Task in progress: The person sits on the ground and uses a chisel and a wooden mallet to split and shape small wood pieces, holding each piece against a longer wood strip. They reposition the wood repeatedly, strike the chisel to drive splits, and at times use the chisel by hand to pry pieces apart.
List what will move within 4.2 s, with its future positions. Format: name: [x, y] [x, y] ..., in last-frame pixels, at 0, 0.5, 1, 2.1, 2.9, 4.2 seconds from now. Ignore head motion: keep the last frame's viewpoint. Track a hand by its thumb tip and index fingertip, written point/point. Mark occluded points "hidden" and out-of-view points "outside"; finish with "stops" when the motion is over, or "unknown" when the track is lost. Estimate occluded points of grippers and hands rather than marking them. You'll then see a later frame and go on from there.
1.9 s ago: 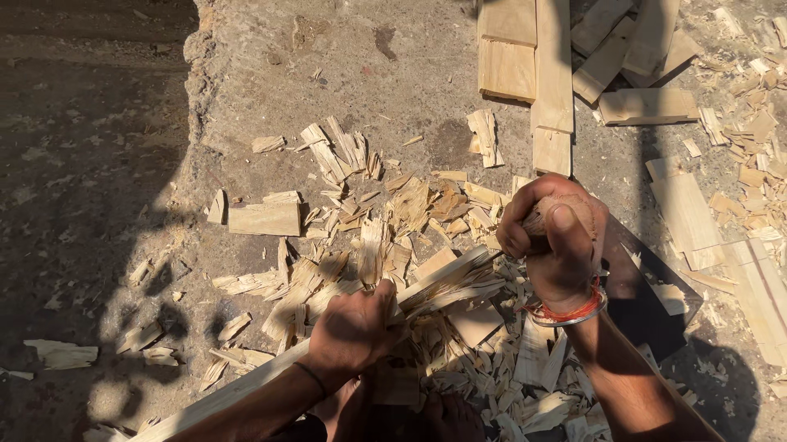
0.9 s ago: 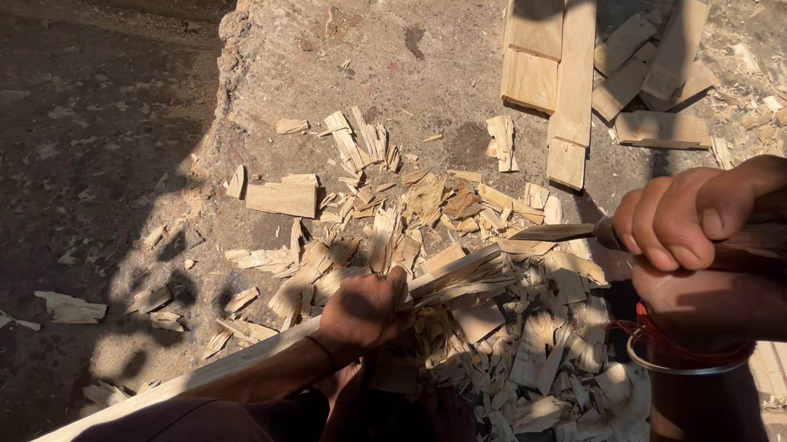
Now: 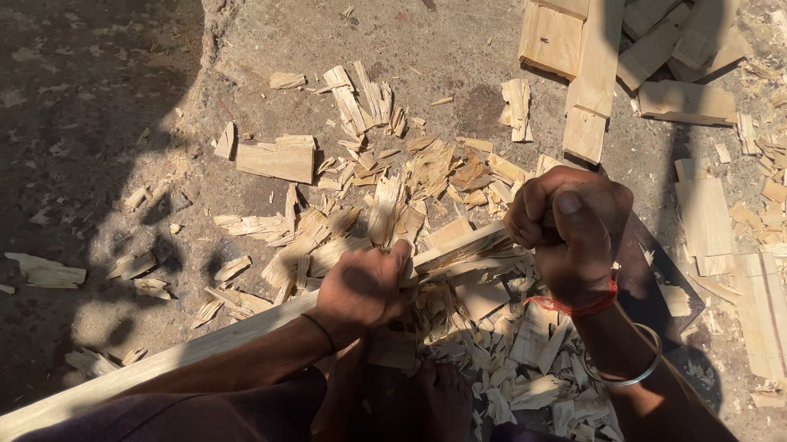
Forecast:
wide chisel with wooden handle: [553, 219] [582, 222] [573, 203] [686, 233] [684, 233] [590, 264]
left hand: [411, 295]/[396, 248] [408, 306]/[402, 255] [416, 293]/[398, 253] [404, 310]/[404, 265] [407, 318]/[396, 257] [404, 302]/[401, 254]
right hand: [588, 198]/[548, 225] [708, 195]/[635, 225] [684, 164]/[615, 195] [730, 250]/[639, 254] [738, 257]/[647, 257] [656, 264]/[618, 266]

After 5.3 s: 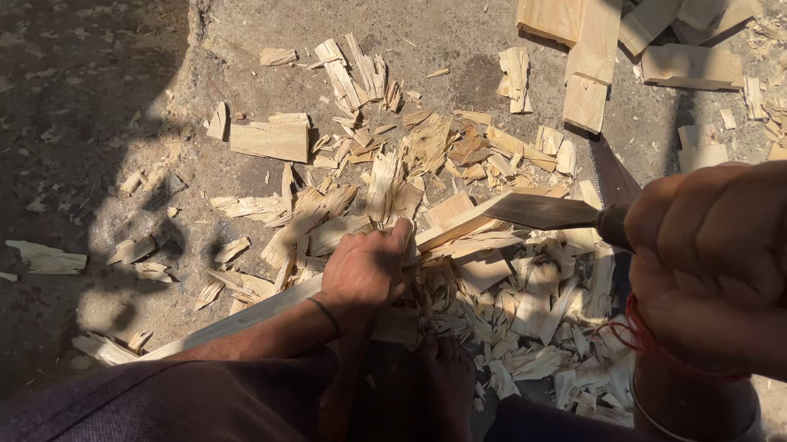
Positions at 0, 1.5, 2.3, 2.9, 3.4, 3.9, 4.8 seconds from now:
wide chisel with wooden handle: [609, 222] [585, 249] [640, 215] [691, 224] [631, 182] [411, 216] [520, 158]
long pale wooden plank with notched end: [301, 295] [302, 294] [364, 255] [394, 253] [471, 237] stops
left hand: [403, 281]/[396, 241] [387, 277]/[365, 240] [370, 244]/[333, 219] [401, 218]/[372, 217] [450, 233]/[468, 187] [495, 193]/[493, 175] [560, 214]/[541, 198]
right hand: [621, 243]/[655, 253] [700, 219]/[606, 225] [652, 205]/[573, 215] [703, 220]/[617, 222] [623, 218]/[600, 154] [619, 415]/[601, 394] [443, 366]/[457, 345]

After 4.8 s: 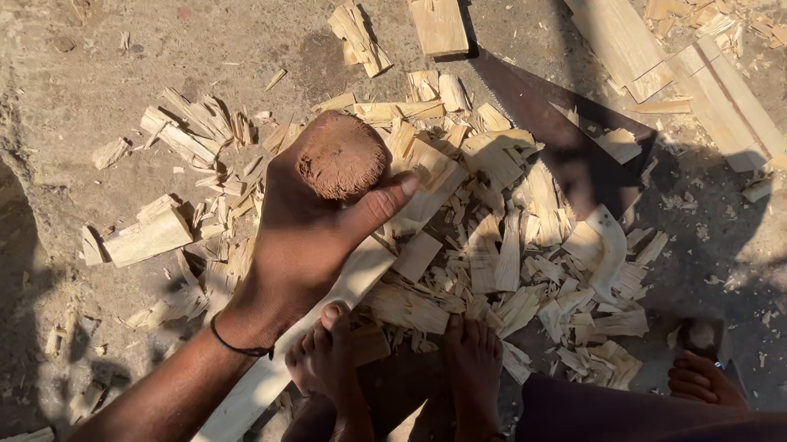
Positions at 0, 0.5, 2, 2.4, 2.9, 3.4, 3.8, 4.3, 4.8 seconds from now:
wide chisel with wooden handle: [342, 160] [362, 195] [348, 208] [373, 210] [371, 217] [354, 219] [379, 235] [385, 234] [384, 257]
iron-headed hammer with wooden handle: [703, 346] [749, 171] [495, 186] [661, 128] [540, 152] [483, 175] [531, 199] [609, 166] [562, 204]
left hand: [415, 194]/[389, 186] [402, 213]/[385, 201] [397, 220]/[392, 183] [414, 222]/[396, 221] [411, 227]/[396, 221] [407, 223]/[398, 225] [423, 249]/[416, 224] [427, 244]/[414, 236] [423, 266]/[411, 235]
right hand: [455, 333]/[460, 309] [449, 337]/[451, 308] [448, 329]/[451, 303] [450, 331]/[453, 313] [446, 331]/[450, 310] [440, 330]/[448, 308] stops

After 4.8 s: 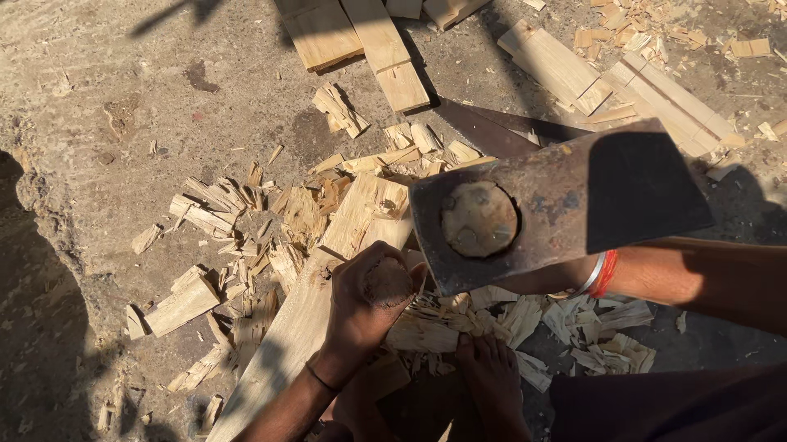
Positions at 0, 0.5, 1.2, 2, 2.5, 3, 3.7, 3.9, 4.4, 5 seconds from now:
wide chisel with wooden handle: [386, 282] [336, 251] [337, 254] [277, 237] [353, 136] [325, 156] [244, 239] [289, 226] [371, 159] [425, 175]
long pale wooden plank with notched end: [305, 307] [305, 307] [305, 307] [305, 307] [305, 307] [305, 307] [305, 307] [305, 307] [305, 307] [322, 327]
iron-headed hammer with wooden handle: [541, 211] [454, 216] [425, 227] hidden hidden hidden hidden hidden hidden hidden
left hand: [422, 285]/[407, 260] [368, 241]/[355, 232] [387, 259]/[374, 247] [271, 208]/[260, 208] [421, 168]/[372, 178] [357, 163]/[336, 161] [119, 139]/[191, 191] [218, 160]/[260, 162] [248, 243]/[261, 239] [321, 327]/[298, 299]
right hand: [460, 352]/[460, 323] [454, 349]/[456, 324] [455, 345]/[456, 316] [563, 302]/[567, 298] [547, 163]/[557, 176] [349, 270]/[345, 231] [223, 250]/[250, 242] [273, 225]/[296, 233] [331, 152]/[338, 158] [396, 179]/[393, 165]

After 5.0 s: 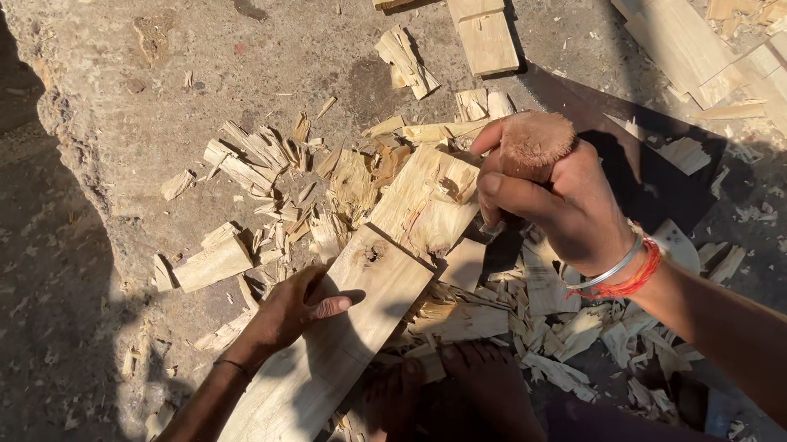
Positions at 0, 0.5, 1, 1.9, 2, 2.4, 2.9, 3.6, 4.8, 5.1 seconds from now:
wide chisel with wooden handle: [523, 172] [584, 184] [519, 178] [499, 237] [555, 260] [544, 276] [575, 246] [567, 209] [450, 255] [500, 251]
long pale wooden plank with notched end: [350, 301] [360, 301] [359, 299] [368, 319] [371, 318] [374, 322] [383, 317] stops
left hand: [351, 303]/[326, 266] [342, 347]/[320, 295] [374, 311]/[350, 281] [329, 299]/[361, 277] [326, 299]/[360, 277] [336, 298]/[370, 276] [348, 292]/[379, 274] [402, 314]/[371, 292] [400, 309]/[366, 288] [401, 311]/[366, 300]
right hand: [488, 174]/[479, 151] [539, 166]/[530, 159] [517, 206]/[463, 218] [518, 228]/[437, 259] [638, 293]/[493, 293] [585, 330]/[477, 311] [416, 407]/[430, 360] [448, 375]/[438, 349] [470, 243]/[427, 258] [634, 256]/[518, 272]

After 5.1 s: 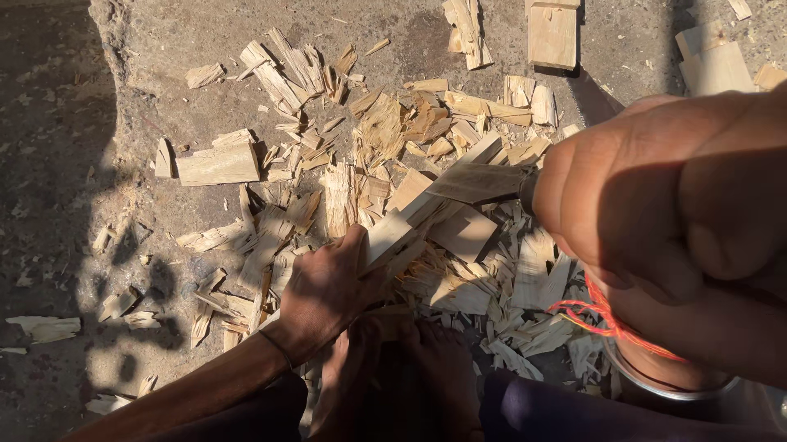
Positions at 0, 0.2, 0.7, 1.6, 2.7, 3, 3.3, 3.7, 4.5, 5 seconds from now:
wide chisel with wooden handle: [553, 190] [514, 185] [551, 201] [555, 177] [511, 145] [585, 171] [466, 200] [449, 210] [448, 197] [466, 206]
long pale wooden plank with notched end: [363, 270] [359, 262] [360, 263] [361, 266] [362, 261] [364, 265] [364, 266] [359, 263] [347, 272] [345, 269]
left hand: [387, 272]/[356, 252] [385, 262]/[355, 241] [389, 263]/[356, 246] [371, 279]/[378, 254] [391, 266]/[353, 242] [388, 270]/[354, 242] [393, 271]/[357, 245] [388, 260]/[357, 243] [370, 269]/[342, 222] [371, 265]/[341, 242]
right hand: [706, 201]/[554, 224] [588, 141]/[490, 183] [578, 196]/[502, 197] [408, 314]/[410, 286] [582, 100]/[524, 146] [409, 321]/[410, 295] [475, 175]/[447, 216] [463, 175]/[443, 196] [492, 184]/[442, 209] [493, 188]/[434, 200]

